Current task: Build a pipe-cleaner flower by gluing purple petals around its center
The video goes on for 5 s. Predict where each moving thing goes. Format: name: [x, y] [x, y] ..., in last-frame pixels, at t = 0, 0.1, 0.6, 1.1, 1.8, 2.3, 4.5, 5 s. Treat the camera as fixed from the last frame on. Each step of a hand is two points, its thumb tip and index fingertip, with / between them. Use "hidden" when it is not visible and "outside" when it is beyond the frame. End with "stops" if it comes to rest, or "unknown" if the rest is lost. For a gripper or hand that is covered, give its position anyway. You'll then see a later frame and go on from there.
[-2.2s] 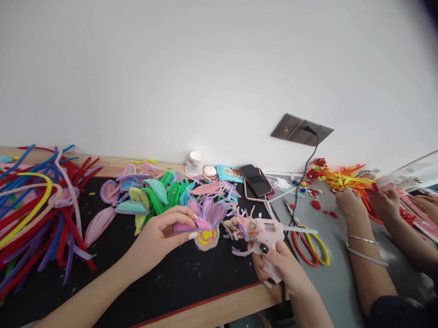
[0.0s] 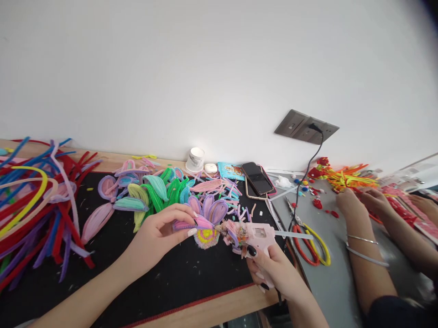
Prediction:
pink hot glue gun: [256, 238] [256, 237] [256, 237] [314, 220] [302, 220] stops
purple petal with bright pink center: [193, 223] [193, 223] [193, 223] [188, 226] [193, 208] [202, 209] hidden [201, 209]
left hand: [193, 230]/[194, 228] [194, 230]/[194, 228] [193, 231]/[193, 230] [187, 220]/[186, 219] [196, 198]/[197, 199] [204, 197]/[218, 184] unknown
right hand: [252, 246]/[247, 249] [252, 246]/[247, 250] [252, 246]/[249, 252] [303, 231]/[306, 226] [306, 222]/[317, 219] [316, 226]/[320, 222] [214, 239]/[203, 228] [213, 238]/[202, 228]

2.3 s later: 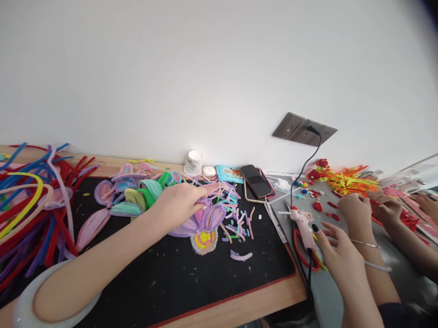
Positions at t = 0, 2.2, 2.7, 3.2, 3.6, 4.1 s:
right hand: [315, 230]/[320, 225] [211, 244]/[200, 233] [211, 244]/[199, 234] [214, 241]/[203, 229] [210, 243]/[200, 230] [210, 246]/[199, 234]

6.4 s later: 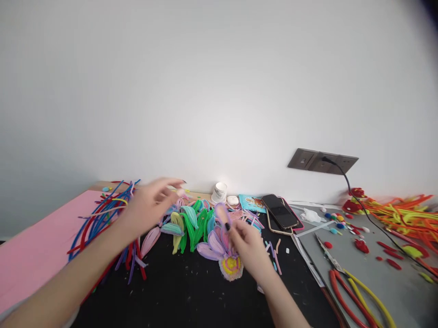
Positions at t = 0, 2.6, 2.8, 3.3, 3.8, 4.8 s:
purple petal with peach center: [223, 216] [257, 206] [258, 205] [262, 214] [259, 238] [258, 244]
left hand: [181, 190]/[183, 185] [225, 275]/[227, 281] [233, 273]/[237, 275] [231, 281]/[241, 275] [234, 290]/[243, 277] [234, 289]/[241, 276]
right hand: [229, 227]/[232, 240] [259, 217]/[260, 230] [260, 216]/[261, 229] [262, 223]/[261, 222] [260, 240]/[259, 232] [253, 243]/[258, 248]

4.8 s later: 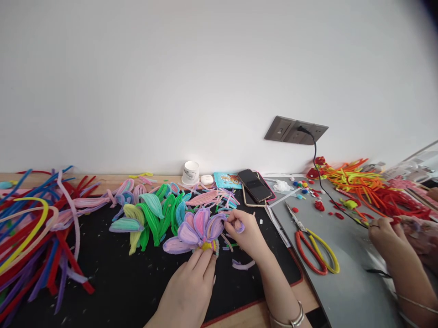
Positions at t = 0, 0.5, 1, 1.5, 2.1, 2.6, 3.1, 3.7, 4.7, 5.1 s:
pink hot glue gun: [419, 231] [419, 231] [419, 231] [419, 231] [419, 231] [321, 237] [321, 225] [255, 247] stops
purple petal with peach center: [233, 223] [235, 225] [237, 226] [250, 221] [224, 243] [194, 242] [194, 243] [199, 248] stops
left hand: [209, 273]/[216, 256] [209, 273]/[217, 255] [204, 274]/[216, 256] [211, 271]/[219, 255] [224, 236]/[223, 235] [197, 235]/[193, 228] [188, 245]/[196, 241] [188, 255]/[197, 257] stops
right hand: [229, 223]/[233, 228] [229, 224]/[234, 230] [232, 226]/[235, 233] [245, 224]/[245, 212] [257, 248]/[250, 244] [331, 246]/[326, 234] [316, 236]/[312, 231] [251, 262]/[252, 267] [249, 259]/[253, 263] [252, 260]/[255, 263]

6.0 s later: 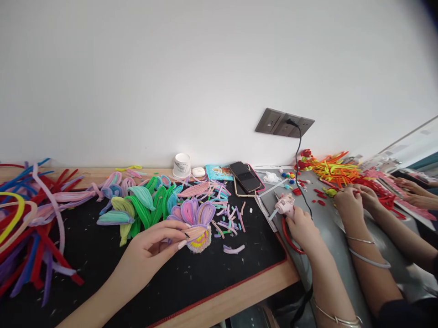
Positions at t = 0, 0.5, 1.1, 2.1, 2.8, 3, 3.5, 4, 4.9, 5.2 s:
purple petal with peach center: [192, 233] [193, 235] [199, 240] [219, 225] [220, 223] [221, 222] [221, 224] [219, 222] stops
left hand: [182, 243]/[186, 242] [183, 246]/[190, 245] [183, 265]/[201, 241] [197, 276]/[213, 260] [196, 273]/[213, 254] [196, 272]/[212, 254] [201, 273]/[214, 253] [202, 274]/[214, 250] stops
right hand: [290, 215]/[290, 212] [280, 212]/[281, 205] [207, 235]/[201, 237] [218, 228]/[219, 232] [221, 226]/[222, 231] [219, 225]/[223, 230] [220, 221]/[225, 231] [215, 223]/[221, 229] [215, 223]/[221, 226] [220, 219]/[223, 225]

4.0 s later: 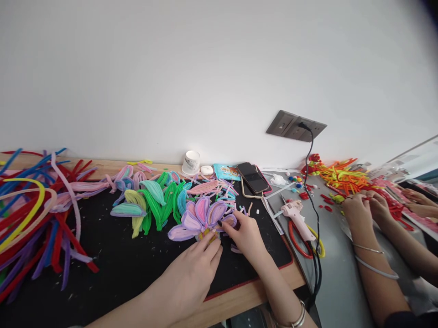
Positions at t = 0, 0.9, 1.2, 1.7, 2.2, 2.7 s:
right hand: [224, 222]/[229, 228] [224, 221]/[229, 225] [229, 218]/[231, 224] [230, 211]/[231, 206] [229, 206]/[227, 198] [253, 218]/[250, 221]

